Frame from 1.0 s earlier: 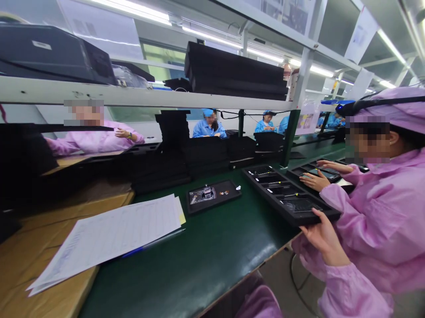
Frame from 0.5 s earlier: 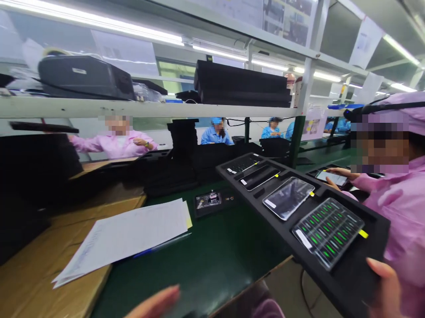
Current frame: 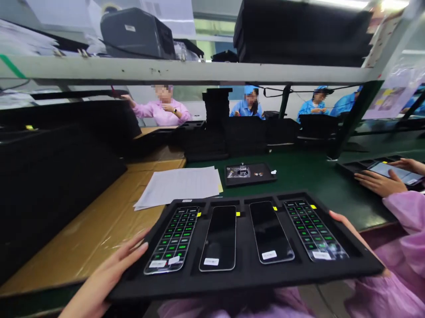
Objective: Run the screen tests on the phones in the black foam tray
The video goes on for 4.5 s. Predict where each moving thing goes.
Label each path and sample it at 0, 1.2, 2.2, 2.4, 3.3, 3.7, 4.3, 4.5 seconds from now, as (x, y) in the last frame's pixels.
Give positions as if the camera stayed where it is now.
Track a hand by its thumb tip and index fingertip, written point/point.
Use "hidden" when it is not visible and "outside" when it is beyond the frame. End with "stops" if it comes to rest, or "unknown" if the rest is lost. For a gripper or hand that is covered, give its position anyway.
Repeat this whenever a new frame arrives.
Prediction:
black foam tray with four slots: (244, 240) (237, 234) stops
smartphone with yellow tab: (270, 231) (256, 224) stops
smartphone with yellow tab: (313, 229) (286, 217) stops
right hand: (324, 216)/(314, 221) (274, 242)/(269, 222) (269, 236)/(264, 225) (271, 235)/(266, 225) (275, 235)/(271, 230) (274, 237)/(271, 231) (268, 242)/(266, 227) (265, 245)/(262, 226)

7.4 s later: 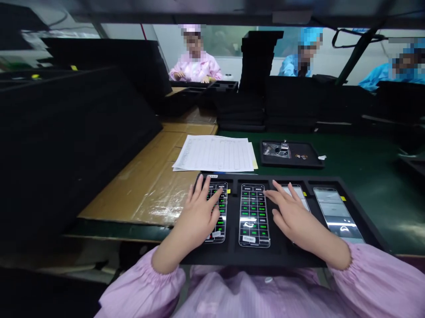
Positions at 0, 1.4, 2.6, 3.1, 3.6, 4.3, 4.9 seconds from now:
right hand: (275, 209)/(263, 195) (280, 244)/(262, 228) (350, 207)/(337, 193) (357, 225)/(341, 215) (356, 222)/(343, 208) (361, 221)/(347, 211) (350, 216)/(340, 197)

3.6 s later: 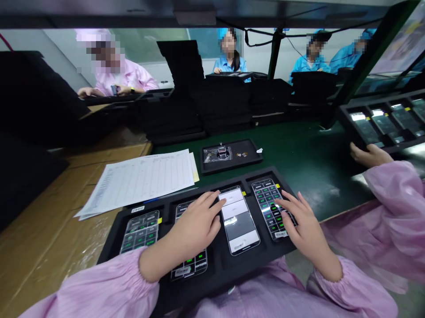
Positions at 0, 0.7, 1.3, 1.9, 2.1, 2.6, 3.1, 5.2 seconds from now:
smartphone with two white labels: (138, 243) (138, 243) (138, 243) (138, 243) (138, 243) (138, 243) (138, 243) (120, 271)
smartphone with yellow tab: (273, 207) (273, 207) (273, 207) (273, 207) (273, 207) (273, 207) (273, 207) (285, 204)
left hand: (216, 215)/(226, 201) (221, 225)/(234, 213) (214, 243)/(237, 218) (107, 267)/(128, 233) (120, 261)/(141, 235) (128, 253)/(146, 227) (136, 220)/(143, 216) (115, 238)/(114, 229)
right hand: (284, 213)/(274, 202) (287, 211)/(277, 204) (283, 206)/(274, 189) (239, 219)/(230, 206) (208, 237)/(198, 219) (257, 216)/(248, 193) (278, 180)/(271, 180) (280, 182)/(279, 172)

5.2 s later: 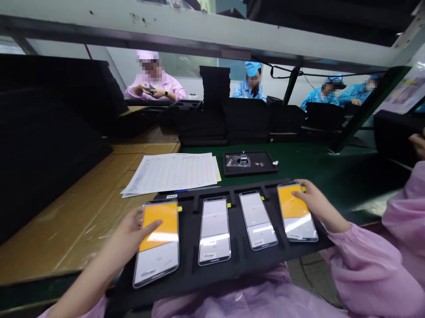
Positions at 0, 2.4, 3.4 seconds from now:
smartphone with two white labels: (158, 242) (166, 249) (166, 249)
smartphone with yellow tab: (214, 230) (189, 215) (214, 228)
smartphone with yellow tab: (258, 220) (272, 198) (253, 220)
smartphone with yellow tab: (296, 213) (293, 223) (293, 223)
left hand: (162, 211)/(155, 206) (186, 187)/(175, 178) (188, 185)/(181, 200)
right hand: (295, 189)/(294, 181) (289, 180)/(288, 172) (284, 162)/(282, 171)

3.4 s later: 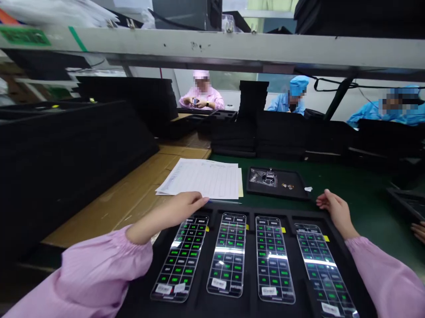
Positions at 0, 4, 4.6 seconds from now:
smartphone with two white labels: (182, 257) (187, 229) (173, 254)
left hand: (211, 198)/(202, 210) (184, 189)/(201, 198) (175, 213)/(193, 217)

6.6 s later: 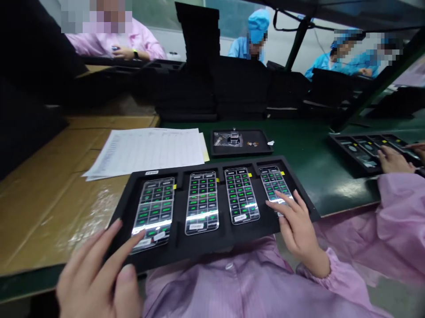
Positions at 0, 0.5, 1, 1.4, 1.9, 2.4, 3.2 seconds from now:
smartphone with two white labels: (155, 213) (155, 213) (155, 213) (155, 213) (152, 213) (139, 213) (160, 208)
small metal test plug: hidden hidden hidden hidden (247, 143) (239, 154) (196, 241)
left hand: (139, 263)/(141, 235) (114, 274)/(128, 241) (125, 260)/(132, 232) (144, 225)/(119, 198) (135, 204)/(114, 190) (133, 210)/(145, 202) (156, 212)/(157, 193)
right hand: (279, 218)/(264, 206) (206, 243)/(186, 226) (204, 237)/(187, 217) (255, 204)/(238, 183) (241, 135)/(244, 133) (237, 149)/(237, 152) (192, 255)/(208, 254)

